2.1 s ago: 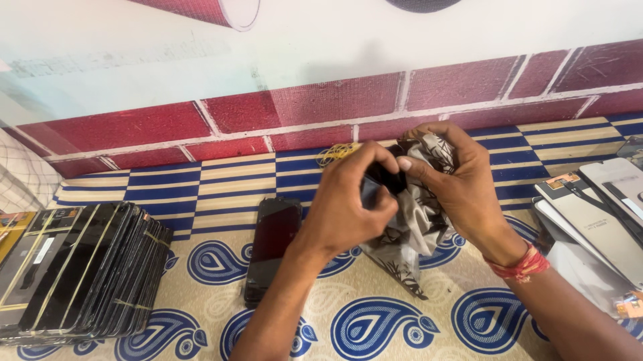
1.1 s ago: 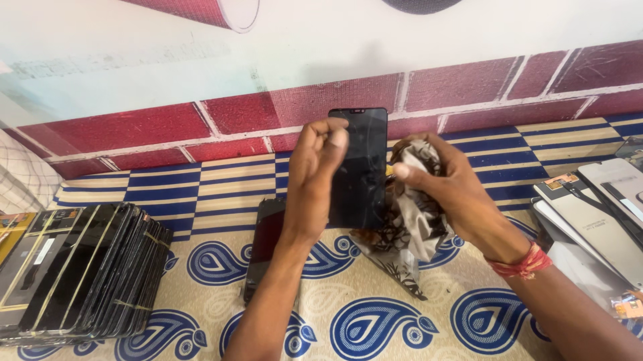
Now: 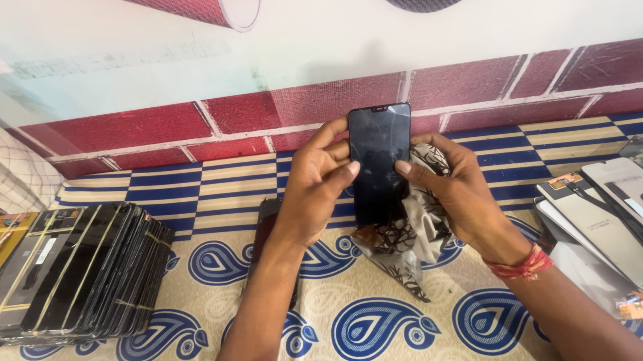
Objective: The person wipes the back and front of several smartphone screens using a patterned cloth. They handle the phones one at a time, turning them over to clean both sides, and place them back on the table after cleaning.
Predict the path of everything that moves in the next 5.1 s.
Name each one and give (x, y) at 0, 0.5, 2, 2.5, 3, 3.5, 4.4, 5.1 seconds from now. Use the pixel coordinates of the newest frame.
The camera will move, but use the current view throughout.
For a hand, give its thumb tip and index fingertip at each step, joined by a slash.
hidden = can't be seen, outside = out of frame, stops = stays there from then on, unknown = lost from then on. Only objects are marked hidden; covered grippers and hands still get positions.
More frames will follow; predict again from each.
black smartphone screen: (381, 165) (375, 168) (368, 173) (377, 164) (378, 162) (370, 171) (370, 167) (364, 180)
left hand: (359, 166)/(361, 120) (354, 145)/(354, 128) (347, 140)/(347, 118) (306, 127)/(324, 136) (374, 154)/(343, 104) (342, 137)/(343, 115) (377, 165)/(345, 108) (353, 143)/(346, 130)
right hand: (401, 167)/(399, 154) (395, 172)/(395, 154) (387, 177)/(385, 162) (397, 165)/(400, 156) (398, 165)/(399, 152) (389, 174)/(391, 159) (389, 176)/(389, 158) (381, 188)/(381, 171)

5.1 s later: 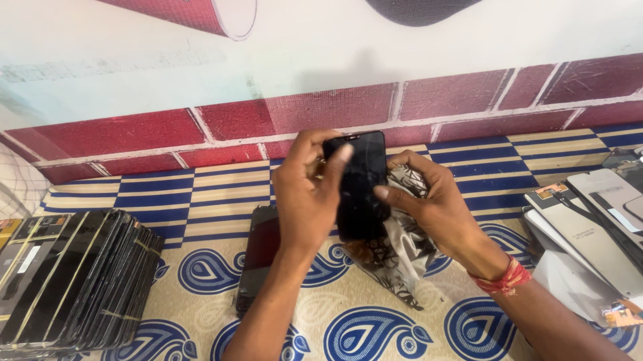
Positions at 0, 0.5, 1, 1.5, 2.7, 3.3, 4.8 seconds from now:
black smartphone screen: (360, 187) (359, 188) (371, 173) (362, 178) (367, 177) (371, 174) (391, 185)
left hand: (349, 150)/(343, 137) (359, 151)/(341, 148) (312, 138)/(323, 144) (385, 174)/(329, 116) (311, 141)/(318, 137) (365, 161)/(365, 155) (375, 181)/(381, 147)
right hand: (376, 194)/(376, 178) (374, 196)/(376, 181) (391, 176)/(394, 163) (383, 183)/(384, 170) (387, 182)/(390, 169) (394, 171)/(396, 159) (394, 184)/(380, 165)

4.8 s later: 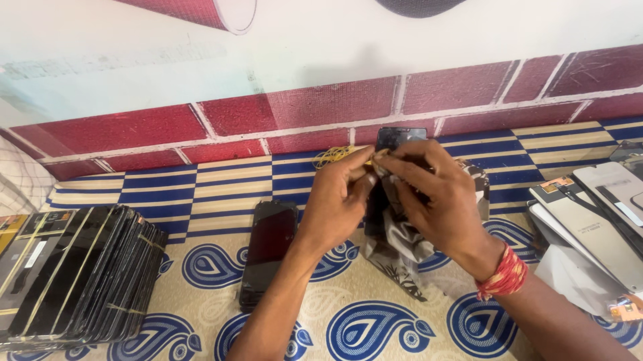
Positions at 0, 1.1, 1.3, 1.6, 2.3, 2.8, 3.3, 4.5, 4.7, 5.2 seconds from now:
black smartphone screen: (392, 180) (388, 185) (388, 185) (390, 180) (390, 185) (389, 183) (389, 182) (366, 150) (373, 153) (381, 155)
left hand: (376, 176)/(382, 142) (381, 183)/(388, 152) (381, 179)/(392, 148) (375, 173)/(383, 141) (375, 181)/(390, 150) (379, 178)/(386, 144) (374, 176)/(381, 143) (344, 144)/(354, 131) (352, 146)/(362, 133) (358, 150)/(369, 133)
right hand: (395, 179)/(381, 160) (417, 161)/(404, 133) (409, 169)/(392, 144) (400, 180)/(383, 157) (405, 177)/(389, 151) (417, 166)/(402, 139) (406, 172)/(390, 148) (398, 171)/(389, 164) (403, 166)/(391, 156) (410, 153)/(396, 153)

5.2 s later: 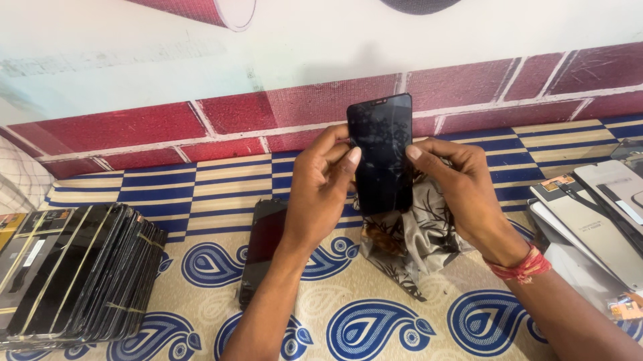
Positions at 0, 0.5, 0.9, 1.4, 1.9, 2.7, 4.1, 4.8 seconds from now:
black smartphone screen: (383, 154) (397, 167) (393, 165) (397, 169) (396, 170) (396, 171) (403, 173) (403, 173)
left hand: (360, 149)/(371, 132) (377, 161)/(388, 136) (373, 158)/(382, 135) (379, 159)/(388, 137) (375, 164)/(384, 142) (374, 164)/(378, 142) (383, 172)/(388, 145) (384, 171)/(389, 142)
right hand: (412, 152)/(397, 153) (428, 139)/(418, 168) (418, 153)/(408, 153) (419, 148)/(407, 153) (418, 153)/(407, 152) (420, 154)/(406, 152) (418, 144)/(408, 150) (419, 146)/(410, 151)

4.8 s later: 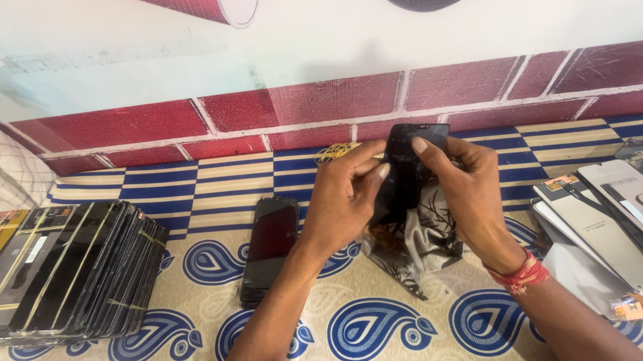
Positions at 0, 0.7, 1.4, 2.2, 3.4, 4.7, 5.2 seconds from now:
black smartphone screen: (405, 173) (399, 175) (397, 175) (357, 183) (265, 251) (244, 224) (231, 168)
left hand: (386, 171)/(391, 142) (382, 166)/(384, 142) (379, 165)/(381, 141) (345, 159)/(347, 116) (277, 204)/(258, 202) (256, 174)/(268, 187) (223, 123)/(176, 110)
right hand: (421, 146)/(412, 151) (433, 150)/(413, 147) (424, 145)/(404, 156) (392, 177)/(379, 177) (381, 265)/(396, 176) (389, 248)/(392, 200) (386, 248)/(393, 202)

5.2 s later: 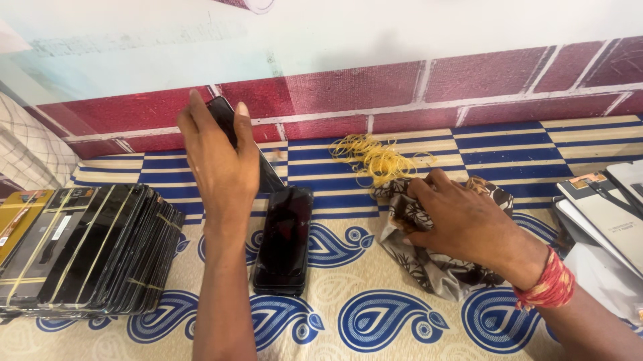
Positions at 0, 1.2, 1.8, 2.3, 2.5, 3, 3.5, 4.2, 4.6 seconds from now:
black smartphone screen: (249, 152) (278, 237) (283, 238) stops
brown and white patterned cloth: (442, 237) (443, 238) (443, 238) (442, 237) (443, 238) (443, 241) (446, 236) (493, 232) (506, 234)
left hand: (241, 106)/(195, 93) (306, 203)/(273, 192) (320, 219)/(273, 198) (317, 213)/(284, 189) (311, 209)/(288, 193) (335, 205)/(296, 153) (445, 248)/(411, 157) (467, 227)/(453, 196) (462, 251)/(508, 215)
right hand: (403, 239)/(412, 192) (407, 243)/(413, 191) (408, 243)/(413, 191) (407, 243)/(412, 189) (406, 244)/(412, 190) (409, 226)/(412, 192) (412, 206)/(426, 174) (469, 193)/(479, 171) (565, 170)/(560, 173)

